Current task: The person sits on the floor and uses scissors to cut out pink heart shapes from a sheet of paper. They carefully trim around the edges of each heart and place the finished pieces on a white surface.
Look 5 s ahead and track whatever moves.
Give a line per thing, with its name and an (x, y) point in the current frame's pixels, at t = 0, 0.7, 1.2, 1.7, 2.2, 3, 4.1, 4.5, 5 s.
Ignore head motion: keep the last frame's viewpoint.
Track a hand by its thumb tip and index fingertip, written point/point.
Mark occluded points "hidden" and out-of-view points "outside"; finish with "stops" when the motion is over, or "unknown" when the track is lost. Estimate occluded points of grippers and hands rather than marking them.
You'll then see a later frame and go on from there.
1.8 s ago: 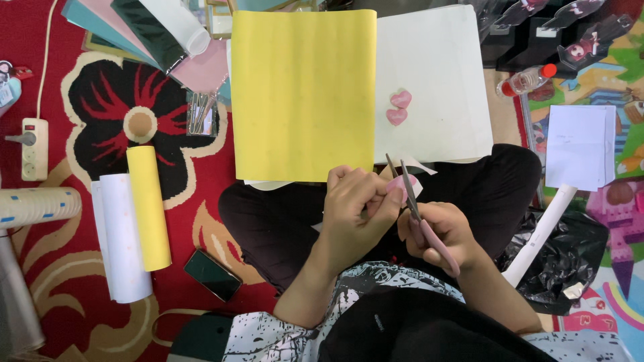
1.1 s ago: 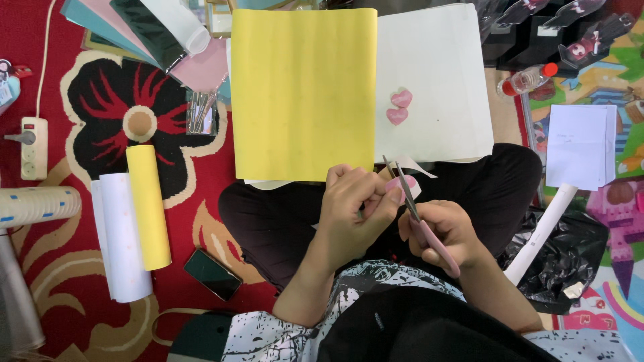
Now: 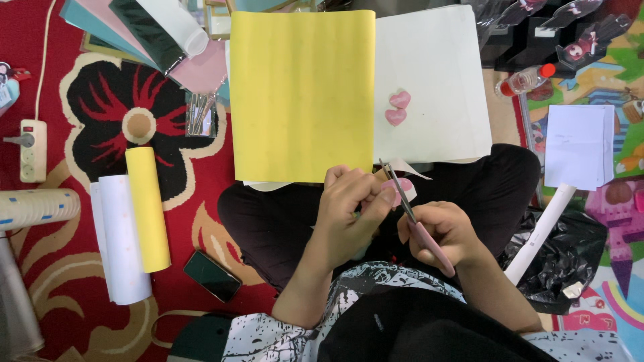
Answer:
pink-handled scissors: (414, 219) (416, 219) (415, 219) (415, 217) (412, 216) (412, 216) (408, 203) (412, 209) (412, 209)
left hand: (391, 191)/(383, 208) (403, 196)/(386, 213) (400, 196)/(380, 214) (401, 196)/(383, 213) (396, 203)/(380, 215) (396, 200)/(376, 216) (395, 180)/(385, 191) (403, 188)/(389, 203) (401, 190)/(390, 198)
right hand: (413, 258)/(402, 240) (422, 261)/(414, 242) (418, 260)/(415, 241) (426, 263)/(414, 242) (427, 259)/(413, 239) (422, 259)/(414, 238) (421, 246)/(378, 223) (434, 255)/(409, 241) (415, 250)/(404, 235)

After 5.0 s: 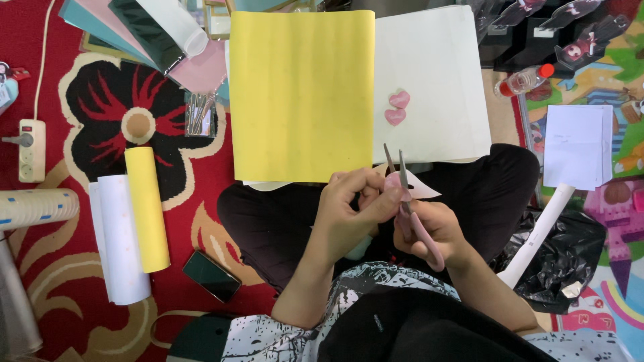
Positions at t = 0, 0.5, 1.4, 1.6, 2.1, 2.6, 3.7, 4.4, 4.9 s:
pink paper heart: (396, 186) (398, 195) (406, 200) stops
left hand: (400, 189)/(389, 197) (395, 187)/(386, 199) (404, 193)/(394, 211) (403, 195)/(395, 213) (406, 198)/(399, 216) (402, 193)/(396, 208) (398, 191)/(392, 201) (392, 194)/(386, 194) (405, 194)/(397, 202)
right hand: (414, 250)/(403, 234) (426, 254)/(410, 245) (428, 267)/(413, 251) (425, 265)/(411, 250) (420, 267)/(410, 249) (422, 264)/(414, 246) (416, 259)/(405, 241) (409, 257)/(400, 238) (416, 257)/(405, 240)

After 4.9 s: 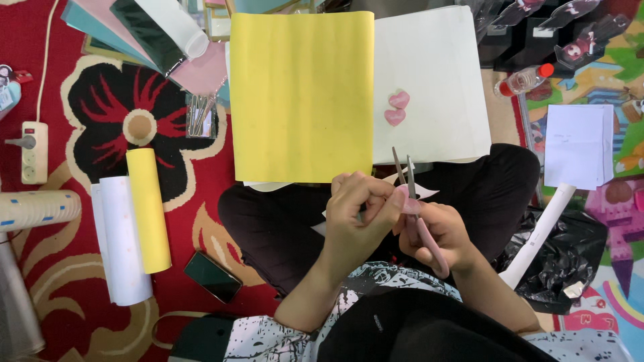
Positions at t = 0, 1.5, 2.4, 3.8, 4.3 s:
pink paper heart: (406, 200) (400, 204) (395, 205) (389, 204) (388, 205)

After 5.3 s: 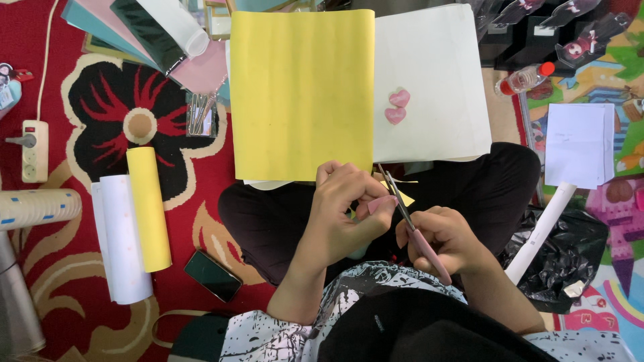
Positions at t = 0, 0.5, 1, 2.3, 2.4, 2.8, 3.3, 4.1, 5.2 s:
pink-handled scissors: (411, 224) (409, 224) (417, 218) (428, 109) (428, 110) (443, 113) (455, 106) (436, 110) (426, 88)
pink paper heart: (381, 205) (380, 205) (375, 205) (369, 149) (367, 152) (366, 153) (366, 156) (370, 148) (409, 113)
left hand: (396, 205)/(387, 206) (394, 205)/(386, 207) (388, 201)/(383, 205) (364, 159)/(346, 133) (374, 157)/(365, 147) (370, 155)/(370, 170) (371, 157)/(372, 174) (356, 150)/(367, 159) (411, 136)/(407, 117)
right hand: (413, 267)/(398, 247) (410, 264)/(396, 247) (416, 258)/(402, 240) (380, 141)/(393, 121) (377, 145)/(391, 125) (387, 136)/(402, 114) (393, 127)/(414, 109) (384, 140)/(398, 118) (414, 113)/(422, 96)

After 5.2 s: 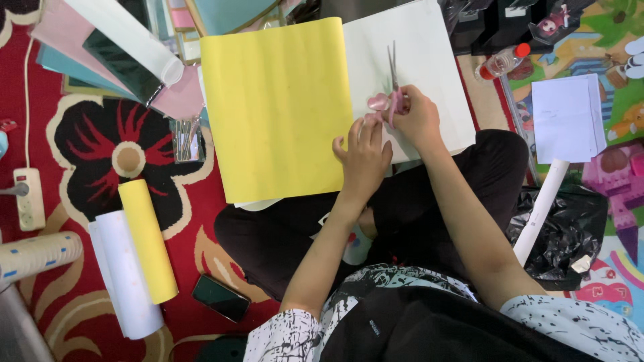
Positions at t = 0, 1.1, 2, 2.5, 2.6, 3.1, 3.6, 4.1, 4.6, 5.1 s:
pink-handled scissors: (395, 88) (426, 124) (362, 112) (374, 91) (368, 83) (267, 88) (177, 128) (141, 141) (389, 124) (387, 181)
pink paper heart: (383, 115) (368, 119) stops
heart-printed sheet with yellow backing: (279, 111) (275, 116) (211, 117) (250, 110) (267, 111) (303, 172) (271, 148) (264, 139) (267, 142) (267, 126)
left hand: (386, 139)/(379, 121) (288, 195)/(302, 164) (162, 127)/(119, 92) (351, 194)/(313, 151) (316, 181)/(271, 147) (349, 194)/(346, 189) (306, 214)/(315, 182) (343, 202)/(315, 165) (353, 180)/(310, 146) (344, 129)/(313, 109)
right hand: (388, 115)/(393, 97) (417, 145)/(429, 121) (333, 110)/(344, 104) (349, 102)/(364, 86) (345, 102)/(357, 83) (299, 101)/(279, 94) (213, 105)/(179, 100) (155, 128)/(131, 118) (396, 150)/(387, 124) (395, 205)/(383, 183)

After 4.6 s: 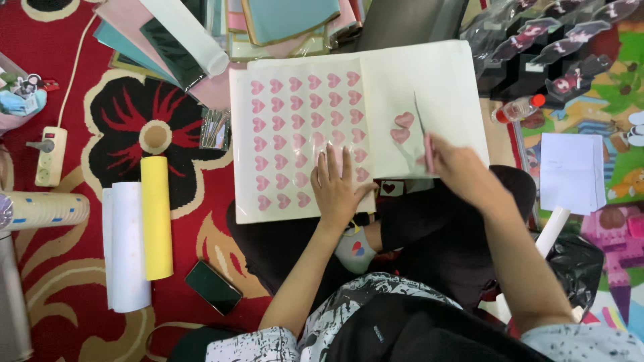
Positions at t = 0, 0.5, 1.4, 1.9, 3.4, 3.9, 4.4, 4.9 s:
pink-handled scissors: (425, 138) (411, 192) (400, 196) (396, 189) (395, 193) (390, 187) stops
heart-printed sheet with yellow backing: (306, 138) (308, 125) (309, 121) (309, 121) (312, 121) (318, 124) stops
left hand: (380, 187)/(346, 147) (380, 138)/(354, 116) (379, 180)/(376, 156) (377, 178)/(376, 156) (375, 179)/(378, 162) (378, 184)/(381, 168) stops
right hand: (428, 163)/(422, 139) (416, 215)/(406, 195) (402, 208)/(395, 205) (395, 201)/(389, 196) (393, 207)/(391, 204) (388, 199)/(384, 199) stops

